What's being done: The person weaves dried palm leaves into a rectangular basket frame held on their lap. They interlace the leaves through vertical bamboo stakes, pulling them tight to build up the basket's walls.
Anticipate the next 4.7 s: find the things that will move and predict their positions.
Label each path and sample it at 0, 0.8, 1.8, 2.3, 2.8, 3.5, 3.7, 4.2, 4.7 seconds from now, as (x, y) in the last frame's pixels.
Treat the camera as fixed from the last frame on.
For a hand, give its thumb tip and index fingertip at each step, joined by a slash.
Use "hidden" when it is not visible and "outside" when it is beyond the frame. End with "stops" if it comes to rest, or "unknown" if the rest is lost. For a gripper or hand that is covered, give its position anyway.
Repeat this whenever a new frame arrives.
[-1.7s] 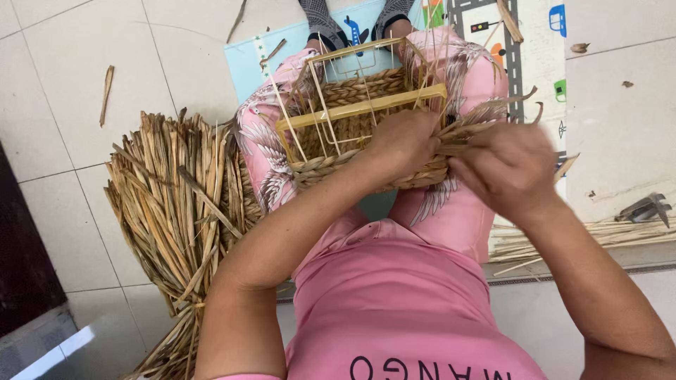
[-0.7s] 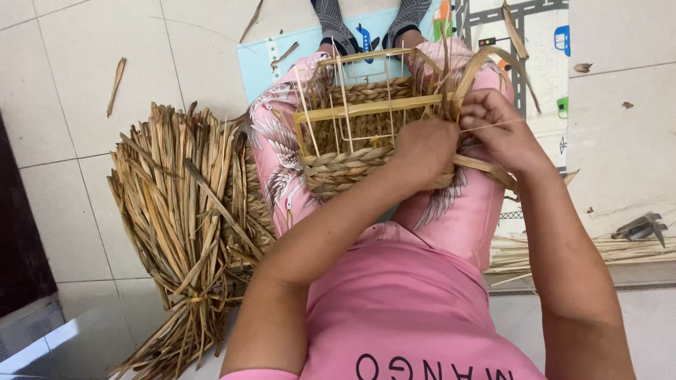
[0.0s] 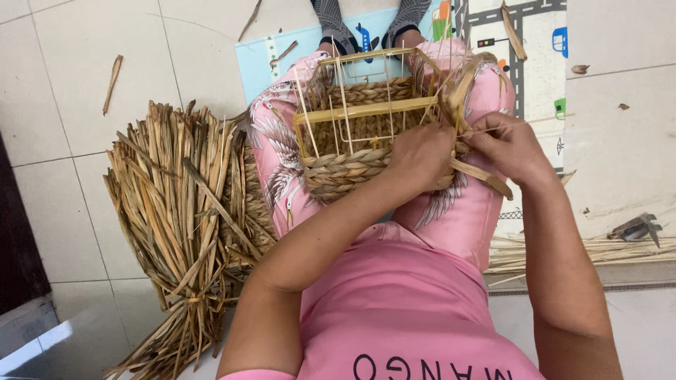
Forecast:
rectangular woven basket with yellow frame: (370, 131) (376, 129) (371, 124) (372, 120) (368, 120) (426, 145) (433, 143) (423, 130) (410, 128)
dried palm leaf weaving strands: (461, 106) (500, 140) (469, 164) (460, 163) (489, 144) (414, 199) (408, 178) (388, 170) (372, 165)
left hand: (443, 149)/(444, 143) (445, 153)/(443, 150) (471, 139)/(473, 132) (463, 139)/(466, 131) (460, 133)/(468, 124) (358, 202)/(358, 202) (353, 174)/(359, 161) (315, 155)/(315, 148) (311, 146)/(311, 145)
right hand: (475, 138)/(472, 139) (569, 126)/(583, 94) (472, 155)/(472, 153) (464, 182)/(471, 163) (493, 143)/(497, 128) (576, 79)/(563, 82) (575, 105)/(572, 101) (534, 119)/(543, 108) (397, 149)/(402, 133)

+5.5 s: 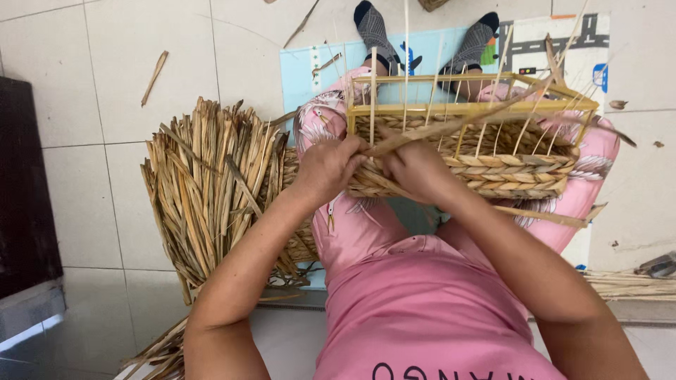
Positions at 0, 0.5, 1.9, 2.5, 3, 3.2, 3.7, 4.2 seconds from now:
dried palm leaf weaving strands: (423, 135) (445, 156) (433, 128) (492, 158) (506, 170) (498, 166) (498, 167) (455, 124)
left hand: (365, 158)/(361, 149) (370, 154)/(367, 149) (381, 157)/(380, 149) (385, 156)/(389, 151) (392, 149)/(395, 136) (395, 144)/(409, 122) (393, 154)/(398, 145) (397, 153)/(395, 144)
right hand: (384, 155)/(383, 135) (401, 171)/(383, 166) (401, 154)/(394, 133) (421, 165)/(419, 153) (418, 169)/(425, 158) (410, 191)/(416, 173) (413, 183)/(420, 171) (408, 163)/(405, 150)

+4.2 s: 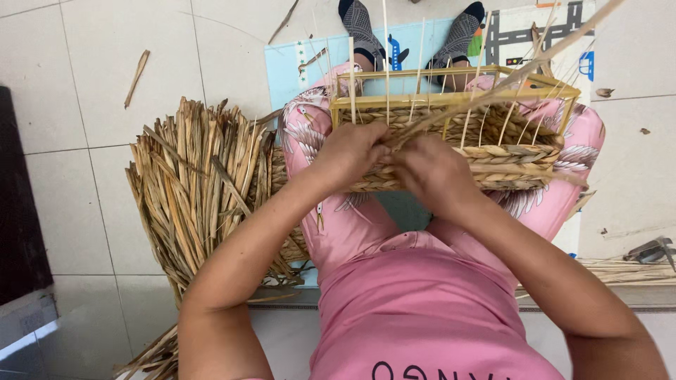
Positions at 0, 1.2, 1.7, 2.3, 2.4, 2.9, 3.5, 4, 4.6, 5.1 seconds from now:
dried palm leaf weaving strands: (444, 118) (412, 180) (463, 152) (453, 136) (458, 134) (457, 134) (513, 163) (487, 154) (473, 146) (457, 161)
left hand: (387, 150)/(384, 141) (386, 150)/(385, 152) (398, 148)/(401, 142) (409, 154)/(405, 147) (409, 154)/(403, 148) (405, 149)/(407, 140) (411, 145)/(405, 145) (415, 146)/(421, 140) (422, 154)/(419, 144) (421, 150)/(429, 142)
right hand: (397, 161)/(392, 148) (420, 144)/(416, 137) (512, 160)/(530, 140) (433, 161)/(432, 150) (423, 172)/(421, 162) (442, 157)/(421, 162) (429, 160)/(432, 150) (427, 178)/(443, 170) (426, 149)/(421, 137) (466, 162)/(460, 147)

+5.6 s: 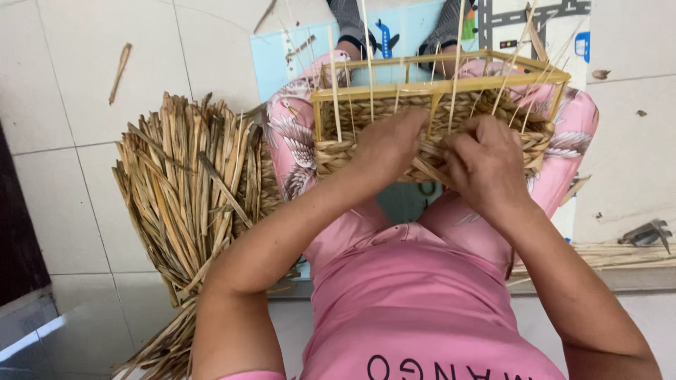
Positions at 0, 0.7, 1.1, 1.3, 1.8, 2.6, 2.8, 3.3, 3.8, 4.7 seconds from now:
rectangular woven basket with yellow frame: (435, 118) (436, 118) (431, 117) (431, 117) (431, 121) (430, 118) (427, 119) (425, 117) stops
dried palm leaf weaving strands: (438, 164) (470, 108) (466, 109) (462, 106) (470, 85) (434, 140) (443, 129) (454, 132) (478, 135) (488, 144)
left hand: (415, 127)/(422, 122) (427, 136)/(421, 131) (421, 136)/(419, 123) (419, 139)/(414, 127) (415, 132)/(415, 128) (417, 136)/(412, 132) (416, 134)/(409, 132) (411, 135)/(407, 130) (417, 138)/(427, 127) (426, 149)/(434, 135)
right hand: (443, 157)/(445, 147) (443, 143)/(449, 137) (428, 157)/(433, 148) (423, 143)/(430, 141) (434, 117)/(438, 109) (446, 153)/(447, 148) (450, 137)/(464, 123) (483, 134)/(495, 111) (528, 140)/(530, 142) (459, 166)/(456, 157)

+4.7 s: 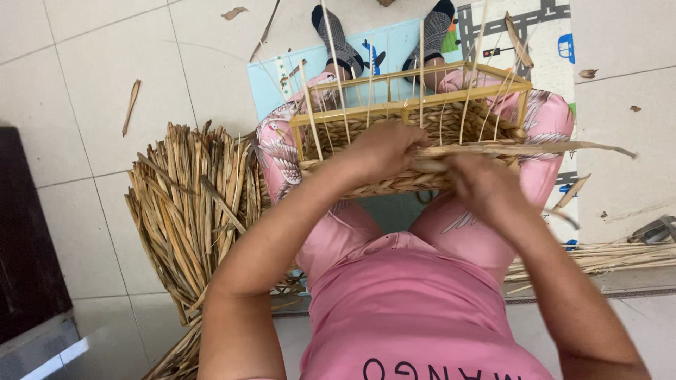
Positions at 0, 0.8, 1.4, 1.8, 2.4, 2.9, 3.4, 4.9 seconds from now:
rectangular woven basket with yellow frame: (410, 131) (408, 130) (408, 133) (408, 136) (407, 135) (408, 134) (406, 132) (393, 136)
dried palm leaf weaving strands: (475, 151) (456, 140) (445, 177) (459, 161) (473, 133) (464, 155) (473, 154) (474, 181)
left hand: (416, 159)/(423, 145) (423, 147)/(418, 144) (432, 141)/(429, 132) (454, 157)/(444, 148) (436, 152)/(433, 147) (438, 151)/(441, 147) (454, 142)/(457, 134) (467, 139)/(472, 132)
right hand: (449, 173)/(446, 164) (464, 136)/(444, 148) (448, 162)/(456, 153) (473, 171)/(480, 167) (462, 136)/(451, 137) (478, 150)/(481, 131) (468, 191)/(481, 179) (477, 148)/(485, 143)

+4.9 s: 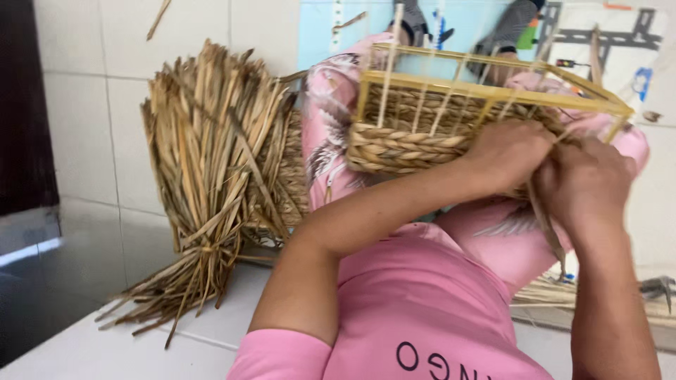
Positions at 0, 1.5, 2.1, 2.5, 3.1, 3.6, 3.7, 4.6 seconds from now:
rectangular woven basket with yellow frame: (481, 125) (481, 134) (468, 133) (468, 133) (474, 135) (474, 135) (474, 135) (489, 135)
dried palm leaf weaving strands: (544, 195) (522, 209) (522, 209) (522, 209) (522, 209) (522, 209) (522, 209) (540, 225)
single dried palm leaf with dark tip: (254, 169) (254, 169) (254, 169) (251, 156) (253, 160) (466, 180) (503, 184) (579, 171)
left hand: (537, 151)/(544, 146) (365, 137)/(354, 112) (282, 169)/(273, 159) (276, 156)/(275, 154) (257, 166)/(256, 166) (405, 186)/(408, 173) (428, 194)/(431, 175) (526, 185)/(535, 180)
right hand: (544, 163)/(555, 161) (586, 158)/(572, 164) (584, 180)/(574, 184) (576, 180)/(569, 182) (564, 168)/(560, 167) (551, 174)/(554, 166) (594, 181)/(595, 175) (562, 181)/(565, 166)

